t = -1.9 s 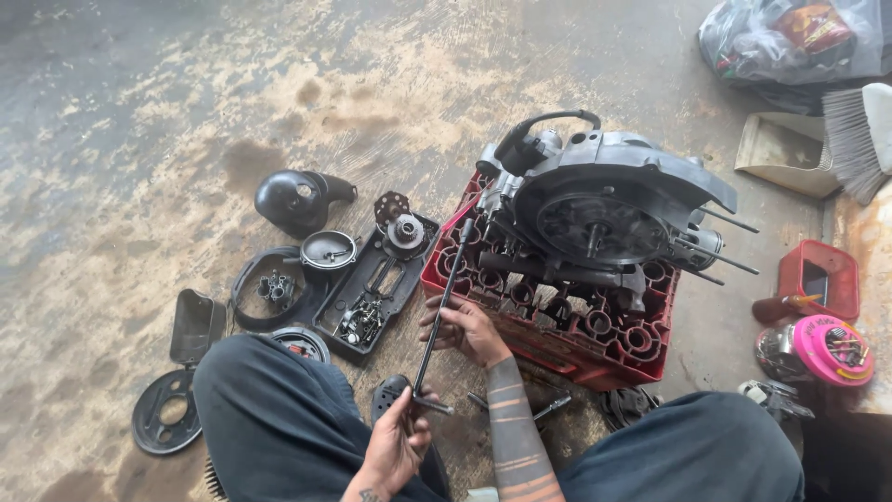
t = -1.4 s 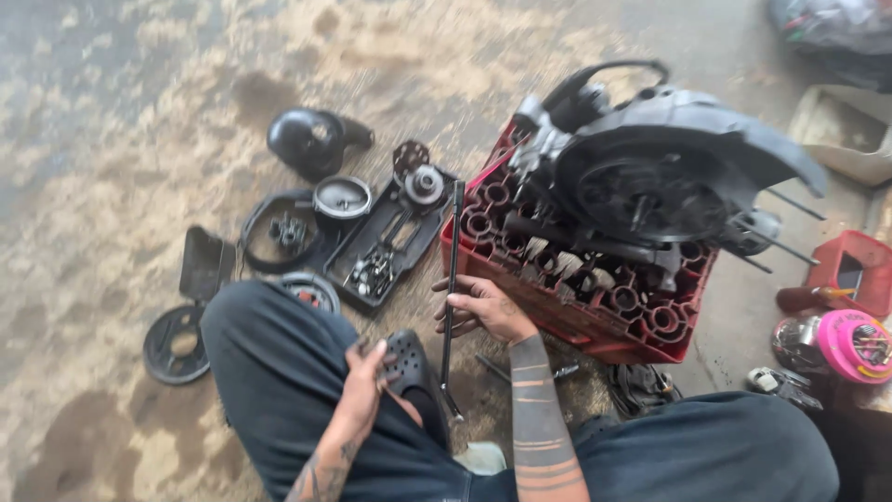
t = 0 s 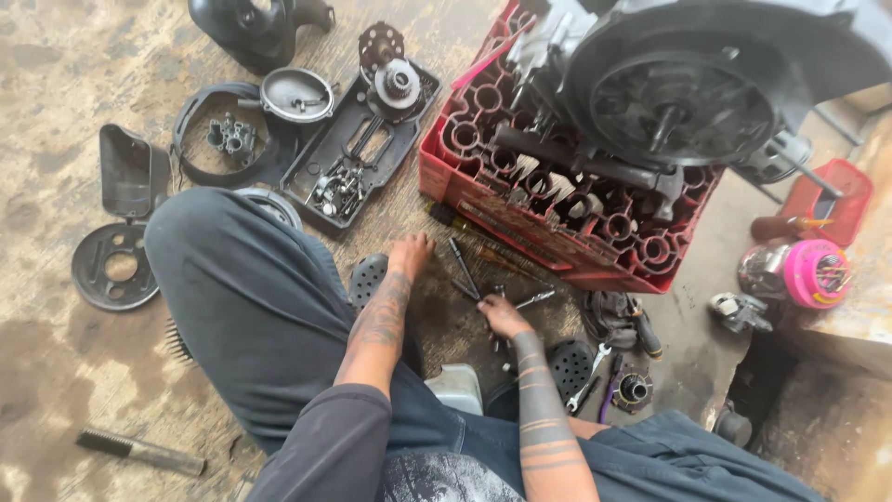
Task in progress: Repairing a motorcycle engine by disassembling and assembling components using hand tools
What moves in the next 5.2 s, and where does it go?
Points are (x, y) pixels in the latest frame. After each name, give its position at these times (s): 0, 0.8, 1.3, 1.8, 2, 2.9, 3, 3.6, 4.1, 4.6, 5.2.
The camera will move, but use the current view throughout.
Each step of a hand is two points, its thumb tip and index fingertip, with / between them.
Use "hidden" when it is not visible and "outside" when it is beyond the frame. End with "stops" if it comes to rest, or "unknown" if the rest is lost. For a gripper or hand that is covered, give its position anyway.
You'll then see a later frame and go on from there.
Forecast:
black T-handle socket wrench: (482, 303) (471, 305) (467, 301) (467, 300) (469, 299) (455, 291) stops
red plastic crate: (564, 198) (564, 198) (564, 198) (564, 198) (564, 198) (569, 176) (570, 175) (553, 182) (557, 174) (557, 174) (569, 177)
grey metal engine: (669, 81) (669, 81) (669, 81) (669, 81) (669, 81) (656, 68) (661, 64) (634, 91) (644, 95) (650, 84) (641, 81)
left hand: (429, 248)/(431, 245) (457, 265)/(451, 265) (386, 195)/(387, 188) (379, 167)/(364, 152) (413, 163)/(397, 142) (466, 89)/(456, 96) (469, 97)/(460, 103) outside outside outside/(515, 4) (498, 7)/(506, 10)
right hand: (478, 304)/(479, 305) (462, 306)/(468, 299) (462, 303)/(466, 300) (463, 303)/(468, 297) (469, 302)/(473, 296) (694, 245)/(651, 249) (677, 227)/(643, 243) (643, 241)/(644, 233) (649, 232)/(640, 231) (655, 228)/(646, 224) (678, 216)/(678, 209)

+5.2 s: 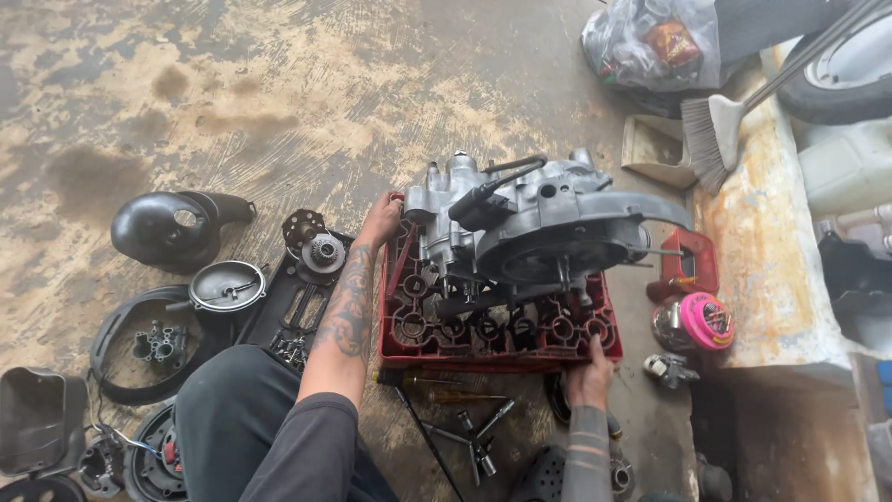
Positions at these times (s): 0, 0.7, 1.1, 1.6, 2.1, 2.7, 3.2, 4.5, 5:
red plastic crate: (499, 318) (489, 310) (492, 322) (494, 336) (493, 333) (481, 328) (477, 322) (488, 353) (488, 353)
grey metal engine: (530, 230) (502, 216) (477, 222) (477, 251) (481, 255) (460, 253) (452, 237) (543, 234) (543, 234)
claw hammer: (502, 297) (511, 290) (499, 303) (515, 310) hidden hidden (505, 290) hidden hidden
black and orange screwdriver: (613, 411) (613, 411) (613, 411) (613, 411) (613, 411) (613, 411) (613, 411) (653, 376) (750, 410)
yellow-handled screwdriver: (404, 379) (404, 379) (404, 379) (404, 379) (404, 379) (414, 433) (453, 489) (415, 440) (415, 440)
Y-shaped socket wrench: (474, 441) (474, 441) (474, 441) (474, 441) (496, 434) (491, 441) (492, 445) (485, 448) (485, 448)
left hand: (402, 201)/(409, 198) (381, 249)/(383, 246) (378, 286)/(374, 284) (391, 308)/(386, 301) (387, 299)/(382, 289) (384, 325)/(358, 305) (385, 332)/(358, 312) (511, 249)/(531, 231) (510, 247)/(523, 235)
right hand: (597, 329)/(594, 320) (611, 278)/(636, 296) (613, 264)/(631, 272) (531, 398)/(531, 398) (467, 424)/(479, 406) (451, 434)/(458, 424) (484, 461)/(488, 461) (649, 396)/(654, 394) (785, 465)/(775, 430)

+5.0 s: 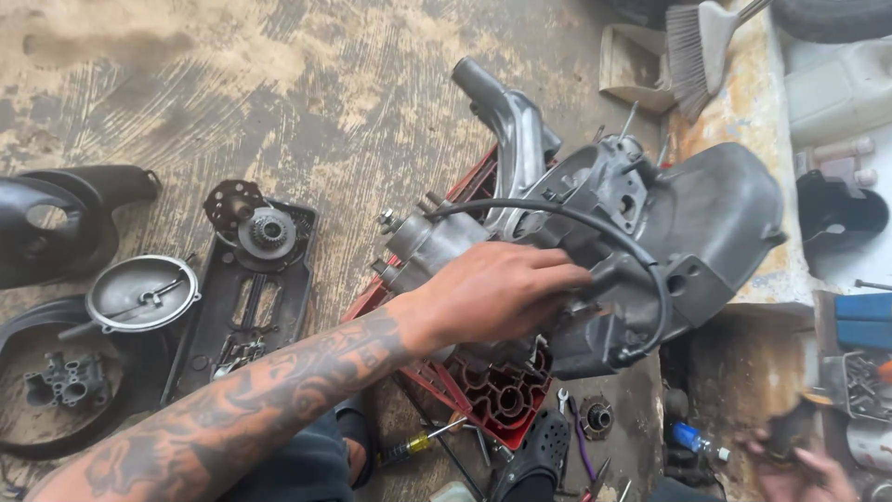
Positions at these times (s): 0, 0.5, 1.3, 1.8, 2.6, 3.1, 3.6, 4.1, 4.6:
black and orange screwdriver: (794, 423) outside (737, 415) (690, 396) (669, 396) (664, 396) (663, 398) (663, 400) (701, 382)
left hand: (571, 301)/(585, 281) (601, 314)/(599, 299) (553, 312)/(539, 294) (510, 333)/(499, 314) (508, 327)/(498, 302) (496, 329)/(483, 304) (516, 338)/(505, 308) (536, 340)/(529, 309) (604, 319)/(593, 325)
right hand: (803, 452)/(791, 414) outside (722, 426)/(682, 425) (735, 413)/(681, 356) (734, 414)/(683, 358) (730, 411)/(672, 354) (727, 411)/(674, 356) (746, 401)/(663, 354) (700, 402)/(630, 376)

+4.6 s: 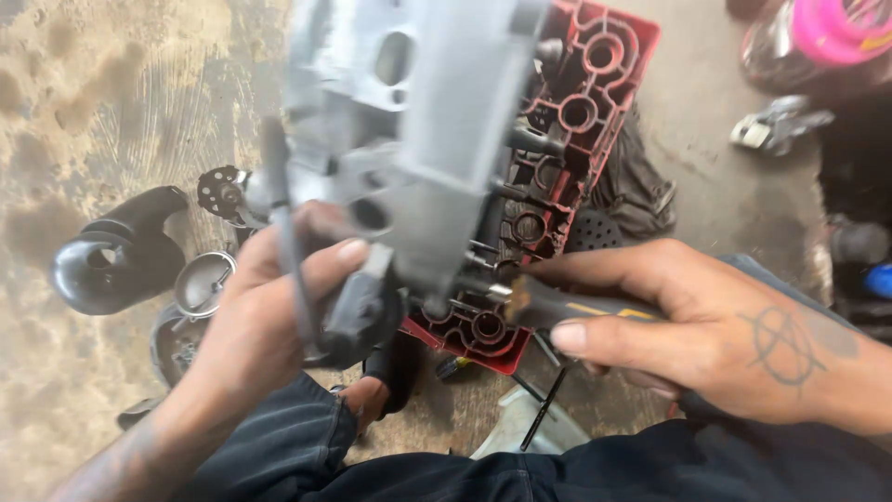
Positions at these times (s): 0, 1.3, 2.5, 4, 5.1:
black and orange screwdriver: (551, 301) (563, 272) (555, 266) (534, 282) (533, 276)
left hand: (356, 250)/(355, 259) (365, 212)/(376, 236) (368, 207)/(380, 231) (375, 204)/(391, 230) (359, 241)/(384, 222)
right hand: (553, 334)/(491, 298) (559, 303)/(555, 253) (538, 294)/(542, 218) (498, 300)/(516, 250) (503, 295)/(517, 247)

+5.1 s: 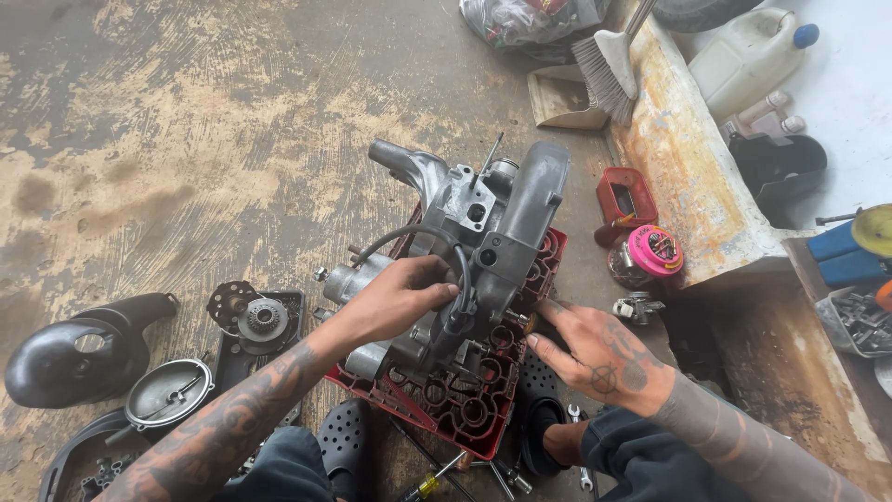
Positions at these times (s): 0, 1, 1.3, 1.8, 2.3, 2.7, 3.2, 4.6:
black and orange screwdriver: (541, 328) (543, 332) (545, 331) (544, 328) (561, 325) (567, 322) (559, 326) (550, 348)
left hand: (456, 294)/(460, 293) (465, 277)/(457, 307) (461, 287)/(462, 294) (446, 272)/(438, 304) (310, 402)/(304, 410) (213, 426)/(218, 426) (193, 439)/(214, 420) (441, 315)/(449, 312)
right hand: (528, 334)/(528, 317) (533, 344)/(525, 315) (534, 342)/(531, 324) (535, 341)/(525, 317) (564, 340)/(550, 311) (568, 336)/(553, 306) (561, 340)/(545, 310) (546, 365)/(544, 337)

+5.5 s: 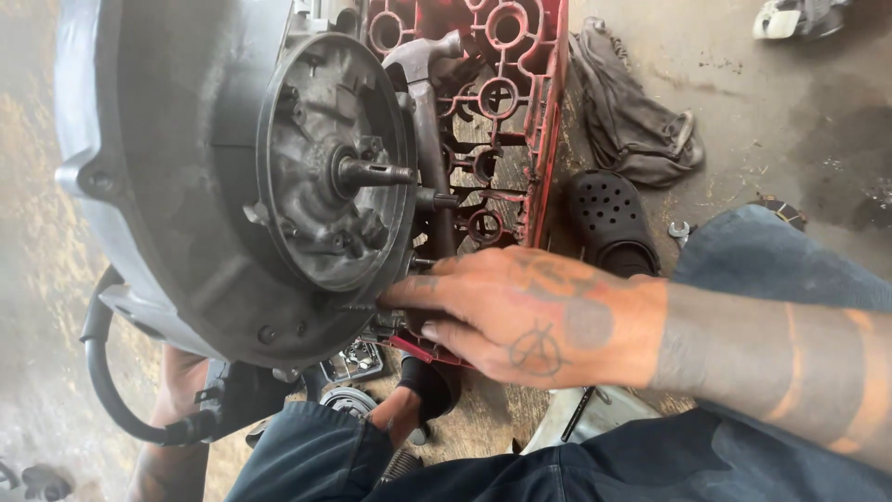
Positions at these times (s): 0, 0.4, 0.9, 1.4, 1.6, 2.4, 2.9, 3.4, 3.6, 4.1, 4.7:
black and orange screwdriver: (415, 315) (393, 330) (377, 337) (368, 339) (361, 345) (393, 348) (456, 339) (420, 335) (409, 323) (408, 319) (343, 370)
left hand: (264, 305)/(279, 258) (284, 306)/(291, 281) (297, 321)/(303, 301) (262, 331)/(272, 307) (263, 331)/(274, 312) (273, 341)/(291, 337) (257, 337)/(269, 325) (251, 330)/(272, 316) (243, 334)/(270, 317) (254, 331)/(275, 306) (248, 335)/(267, 316)
right hand: (430, 325)/(376, 298) (410, 338)/(343, 321) (398, 344)/(332, 323) (399, 347)/(333, 326) (393, 353)/(337, 342) (408, 369)/(406, 350) (431, 350)/(448, 282) (386, 332)/(409, 321) (389, 340)/(402, 305) (400, 342)/(432, 332) (301, 393)/(363, 346)

